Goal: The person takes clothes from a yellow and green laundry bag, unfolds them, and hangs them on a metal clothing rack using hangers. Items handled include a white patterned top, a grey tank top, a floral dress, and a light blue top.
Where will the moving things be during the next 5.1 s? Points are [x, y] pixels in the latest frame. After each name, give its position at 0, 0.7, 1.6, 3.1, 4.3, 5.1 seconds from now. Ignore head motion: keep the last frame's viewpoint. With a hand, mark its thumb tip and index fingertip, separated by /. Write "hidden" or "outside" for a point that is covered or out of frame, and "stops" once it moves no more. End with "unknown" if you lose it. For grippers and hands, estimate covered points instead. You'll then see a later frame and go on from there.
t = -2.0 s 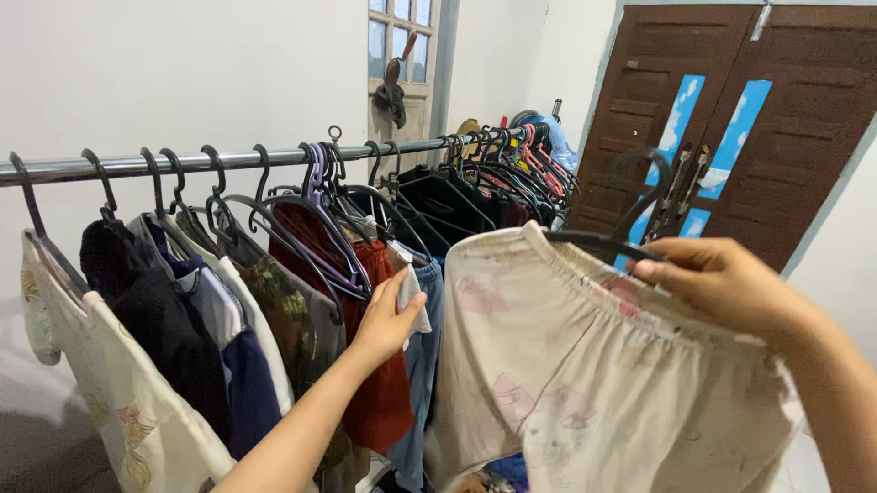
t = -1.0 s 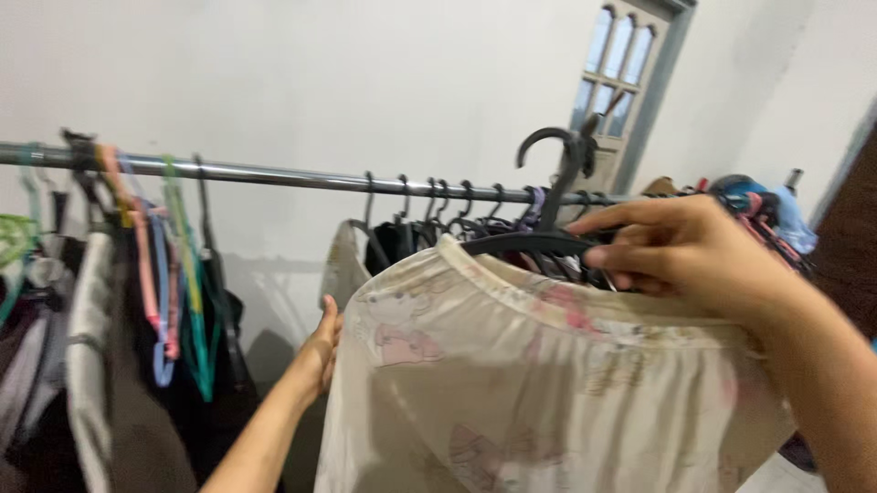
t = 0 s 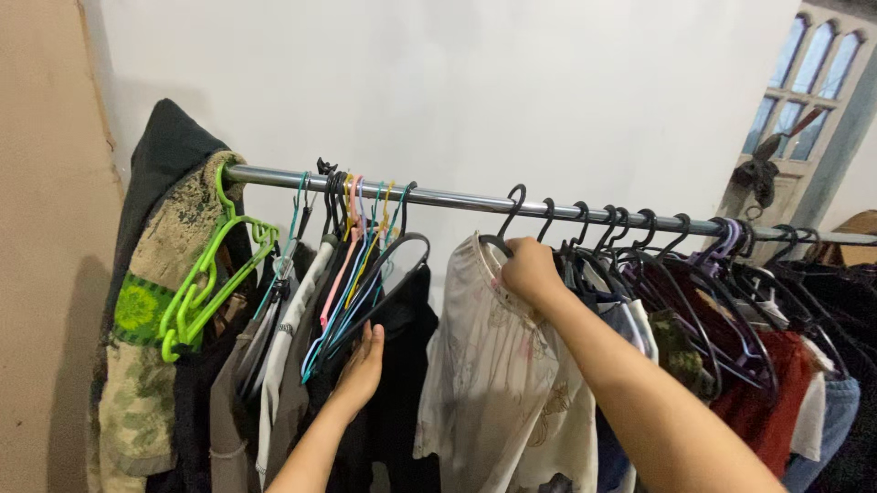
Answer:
white garment with pink cartoon print: [486, 370] [522, 416] hidden hidden hidden hidden
black plastic hanger: [499, 244] [518, 245] hidden hidden hidden hidden
left hand: [378, 329]/[366, 319] [521, 260]/[525, 255] outside outside outside outside
right hand: [511, 270]/[508, 247] [685, 309]/[672, 306] outside outside outside outside

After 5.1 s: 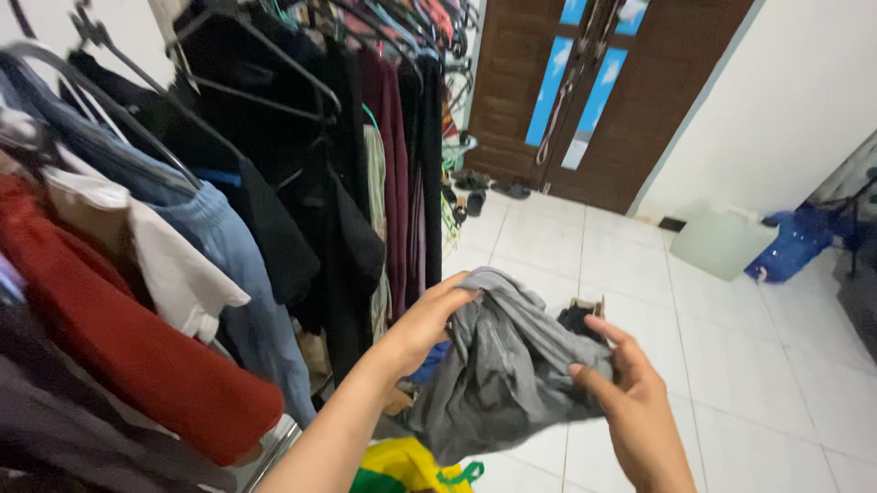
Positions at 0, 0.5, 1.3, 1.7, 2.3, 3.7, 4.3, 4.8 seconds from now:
grey tank top: [507, 370] [545, 334] [514, 368] [534, 380] [512, 393] [473, 407] [498, 425] [498, 400]
left hand: [469, 294]/[477, 285] [433, 214]/[457, 207] [457, 290]/[470, 344] [546, 324]/[547, 323] [469, 389]/[481, 403] [471, 280]/[465, 269] [428, 387]/[434, 381] [422, 367]/[419, 347]
right hand: [570, 374]/[583, 324] [724, 375]/[703, 351] [607, 309]/[552, 271] [601, 466]/[558, 418] [581, 351]/[550, 332] [565, 392]/[547, 385] [586, 377]/[579, 360] [597, 382]/[602, 352]

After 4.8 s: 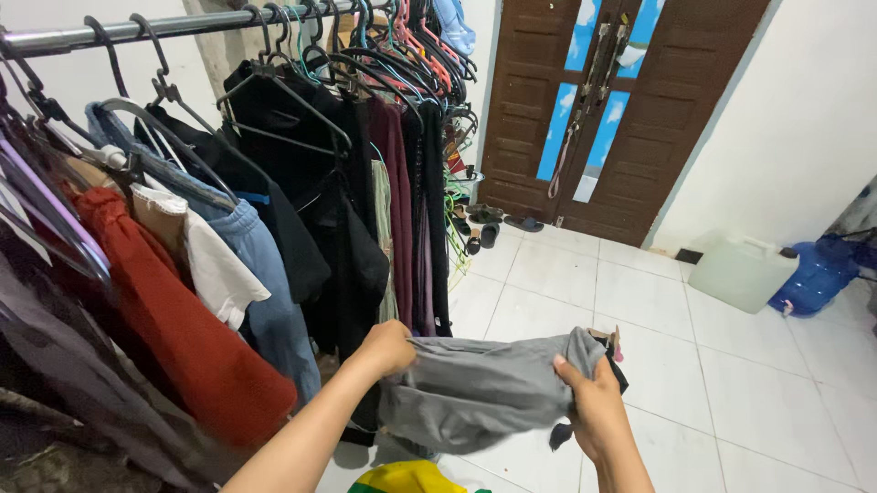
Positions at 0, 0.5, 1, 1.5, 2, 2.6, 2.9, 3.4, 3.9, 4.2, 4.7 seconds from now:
grey tank top: [480, 390] [471, 400] [482, 389] [486, 393] [497, 388] [438, 374] [465, 367] [522, 359] [479, 349] [416, 342] [460, 361]
left hand: [415, 357]/[414, 342] [441, 361]/[439, 344] [449, 362]/[450, 338] [448, 334]/[457, 314] [447, 327]/[454, 331] [467, 306]/[467, 308] [425, 309]/[432, 319] [348, 269]/[353, 269] [447, 245]/[461, 234] [475, 220]/[480, 215] [460, 266]/[476, 259]
right hand: [550, 364]/[565, 346] [547, 368]/[537, 363] [549, 385]/[549, 380] [538, 398]/[554, 374] [555, 361]/[537, 356] [480, 380]/[477, 374] [566, 323]/[556, 309] [748, 359]/[737, 345] [633, 342]/[630, 333] [494, 369]/[483, 374] [484, 270]/[486, 261]

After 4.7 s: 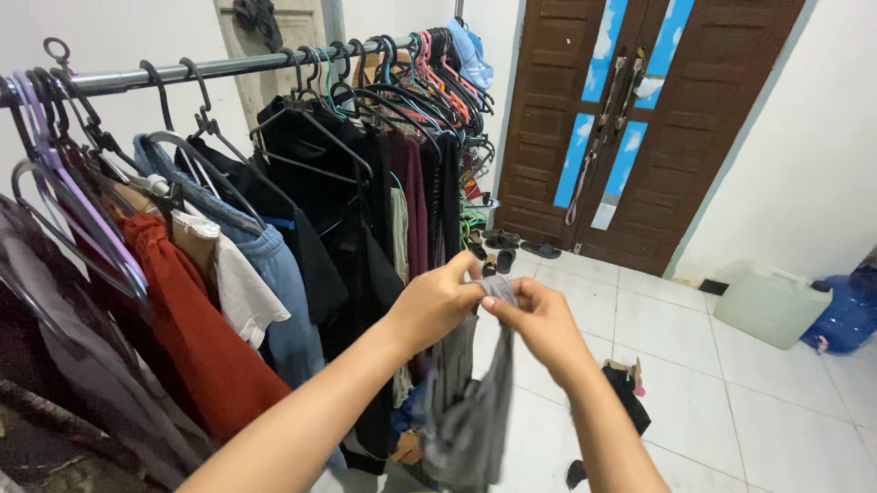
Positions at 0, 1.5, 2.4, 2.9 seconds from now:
grey tank top: [469, 390] [466, 405] [288, 429] outside
left hand: [470, 297]/[486, 291] [365, 306]/[362, 305] outside outside
right hand: [493, 301]/[496, 292] [608, 319]/[628, 281] [463, 317]/[460, 289] [250, 326]/[255, 312]

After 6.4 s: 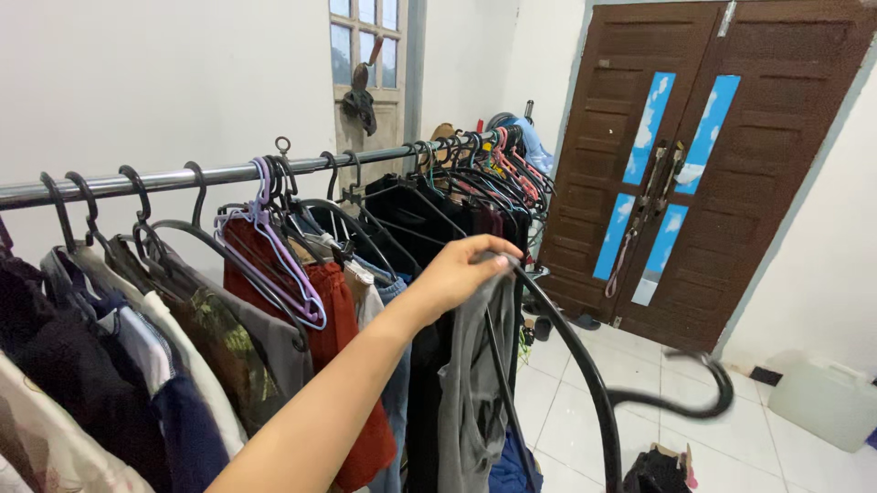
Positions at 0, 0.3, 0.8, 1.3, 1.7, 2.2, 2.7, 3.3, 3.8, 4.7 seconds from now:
grey tank top: [477, 390] [499, 409] [506, 371] [557, 368] [605, 426] [637, 450] [628, 452] [478, 409] [341, 399] [76, 399]
black plastic hanger: [596, 390] [587, 418] [624, 319] [716, 300] [663, 303] [632, 317] [659, 297] [501, 288] [349, 290] outside
cream patterned top: [41, 438] [41, 438] [41, 438] [41, 438] [41, 438] [41, 438] [41, 438] [41, 438] outside outside
black top: [68, 377] [68, 377] [68, 377] [68, 377] [68, 377] [68, 377] [68, 377] [68, 377] outside outside
navy and pale blue top: [178, 404] [178, 404] [178, 404] [178, 404] [178, 404] [178, 404] [178, 404] [131, 454] [74, 464] outside
plain white top: [199, 370] [199, 370] [199, 370] [199, 370] [199, 370] [199, 370] [199, 370] [189, 435] [117, 402] outside
left hand: [511, 266]/[521, 261] [526, 298]/[535, 266] [516, 428]/[516, 393] [479, 422]/[470, 405] outside [597, 472]/[596, 463] [505, 319]/[500, 295] [161, 215]/[115, 181] outside outside
right hand: [595, 437]/[581, 442] [585, 426]/[571, 432] [629, 329]/[600, 330] [720, 294]/[691, 293] [671, 287]/[667, 293] [631, 317]/[625, 331] [671, 302]/[693, 338] [535, 294]/[548, 306] [376, 294]/[381, 284] [16, 236]/[21, 217]

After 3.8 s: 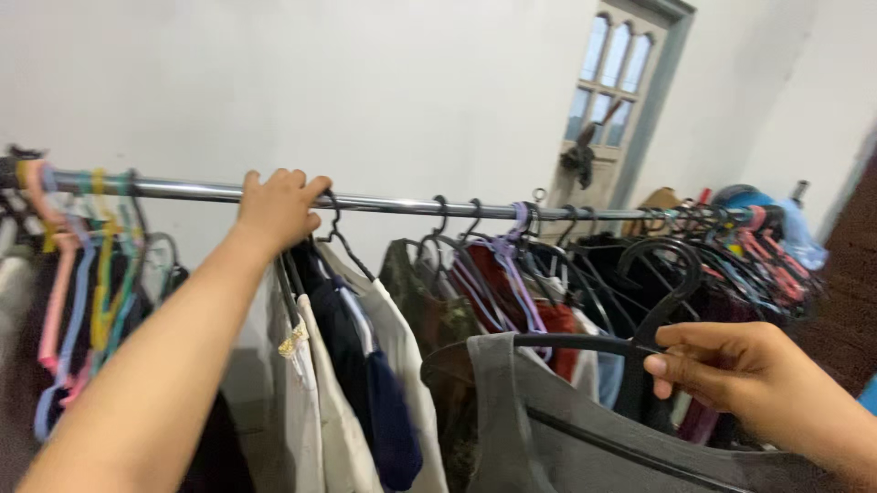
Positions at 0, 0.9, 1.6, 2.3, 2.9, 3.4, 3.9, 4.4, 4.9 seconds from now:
white garment with pink cartoon print: [292, 397] [185, 388] [191, 412] hidden hidden hidden hidden hidden hidden
grey tank top: [575, 445] [381, 357] [386, 387] [386, 387] [386, 387] hidden hidden hidden hidden
black plastic hanger: [633, 349] [380, 232] [382, 261] [382, 261] hidden hidden hidden hidden hidden
cream patterned top: [336, 411] [211, 390] [227, 410] hidden hidden hidden hidden hidden hidden
black top: [343, 349] [212, 330] [238, 345] hidden hidden hidden hidden hidden hidden
navy and pale blue top: [388, 404] [258, 395] [275, 414] hidden hidden hidden hidden hidden hidden
plain white top: [408, 370] [281, 359] [299, 385] hidden hidden hidden hidden hidden hidden
left hand: [311, 218]/[326, 185] [251, 229]/[235, 179] [261, 213]/[233, 178] [602, 435]/[601, 423] outside outside outside outside outside
right hand: [658, 362]/[655, 352] [394, 238]/[397, 226] [445, 294]/[440, 272] outside outside outside outside outside outside

